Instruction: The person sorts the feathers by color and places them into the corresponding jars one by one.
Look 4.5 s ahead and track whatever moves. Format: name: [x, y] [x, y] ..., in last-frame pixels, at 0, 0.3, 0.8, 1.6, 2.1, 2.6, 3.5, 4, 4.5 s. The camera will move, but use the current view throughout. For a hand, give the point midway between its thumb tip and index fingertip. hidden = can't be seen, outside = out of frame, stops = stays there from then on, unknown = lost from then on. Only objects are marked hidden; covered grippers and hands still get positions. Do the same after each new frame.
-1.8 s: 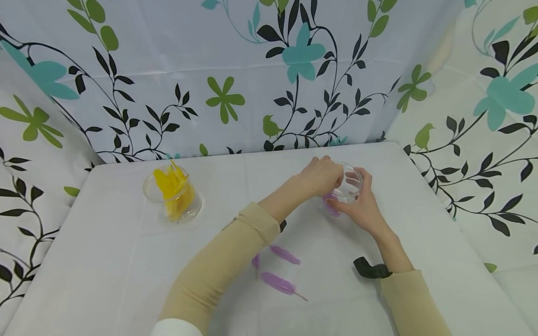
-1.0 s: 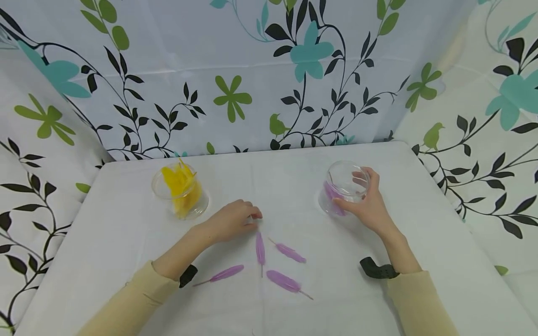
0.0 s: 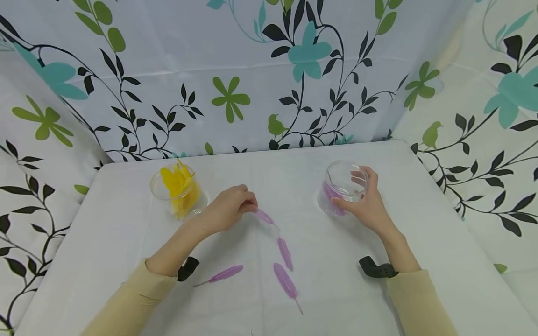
purple feather: [266, 218] [298, 177] [344, 177] hidden hidden hidden hidden hidden hidden
purple feather: [223, 275] [223, 275] [223, 275] [223, 275] [223, 275] [225, 269] [292, 177] [347, 167] [344, 188]
left hand: [253, 210] [282, 175] [330, 172] [331, 175] [259, 228] [229, 272] [296, 183] [339, 162] [341, 182]

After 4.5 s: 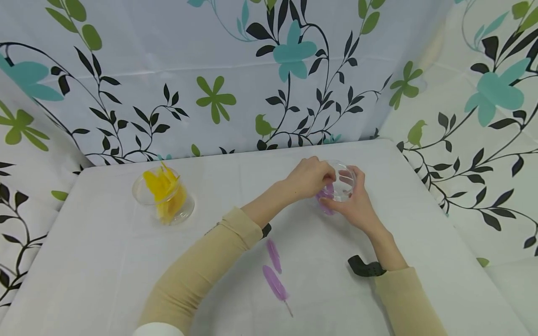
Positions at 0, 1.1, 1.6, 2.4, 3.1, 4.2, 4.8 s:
purple feather: [273, 255] [273, 255] [278, 256] [301, 172] [332, 186] hidden hidden
left hand: [328, 182] [261, 233] [265, 241] [281, 172] [322, 178] [267, 238] [267, 276]

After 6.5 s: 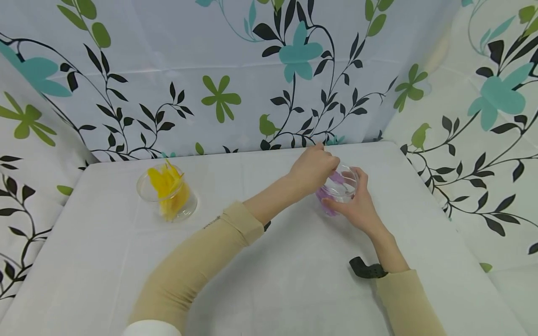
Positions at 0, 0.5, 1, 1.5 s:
purple feather: [335, 177] [334, 190] [331, 193] [328, 198]
left hand: [326, 171] [329, 184] [331, 186] [329, 181]

